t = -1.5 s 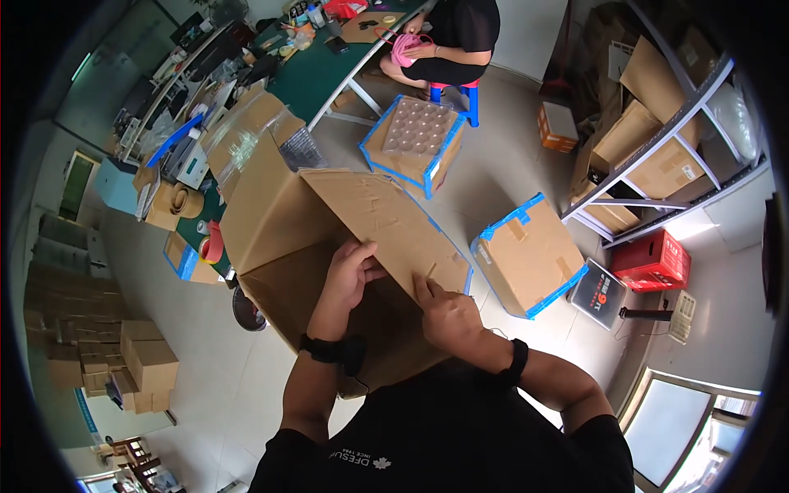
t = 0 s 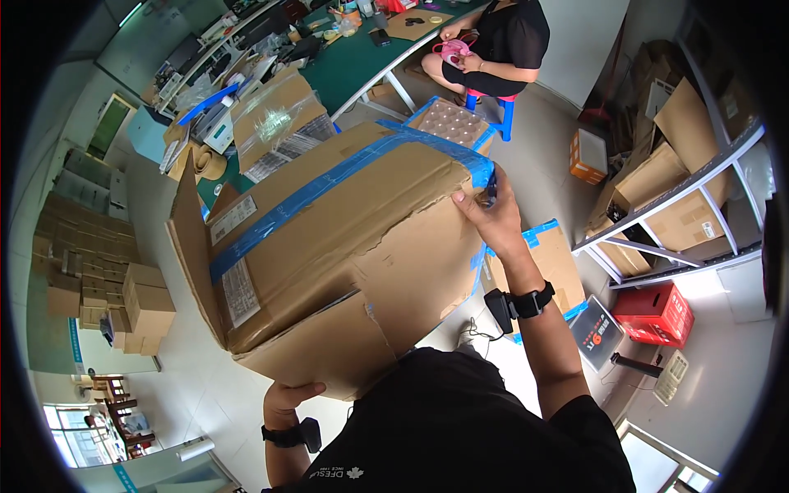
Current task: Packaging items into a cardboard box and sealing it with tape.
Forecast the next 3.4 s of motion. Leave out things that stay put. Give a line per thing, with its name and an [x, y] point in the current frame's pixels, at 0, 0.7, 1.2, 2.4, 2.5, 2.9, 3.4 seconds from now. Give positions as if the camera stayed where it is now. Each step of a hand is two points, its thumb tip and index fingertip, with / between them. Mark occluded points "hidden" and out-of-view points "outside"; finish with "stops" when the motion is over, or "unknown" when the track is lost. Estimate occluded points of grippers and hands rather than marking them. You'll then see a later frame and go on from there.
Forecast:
open brown cardboard box with blue tape: [345, 253] [342, 248] [353, 253] [415, 265] [415, 265] [388, 242] [388, 242]
left hand: [319, 390]/[311, 357] [328, 392]/[319, 354] [339, 377]/[328, 345] [390, 349]/[402, 340] [390, 345]/[402, 337] [369, 331]/[375, 319] [363, 415]/[363, 412]
right hand: [455, 193]/[483, 168] [450, 196]/[480, 154] [459, 199]/[482, 167] [529, 365]/[528, 369] [524, 362]/[523, 365] [530, 368]/[530, 373] [529, 357]/[530, 359]

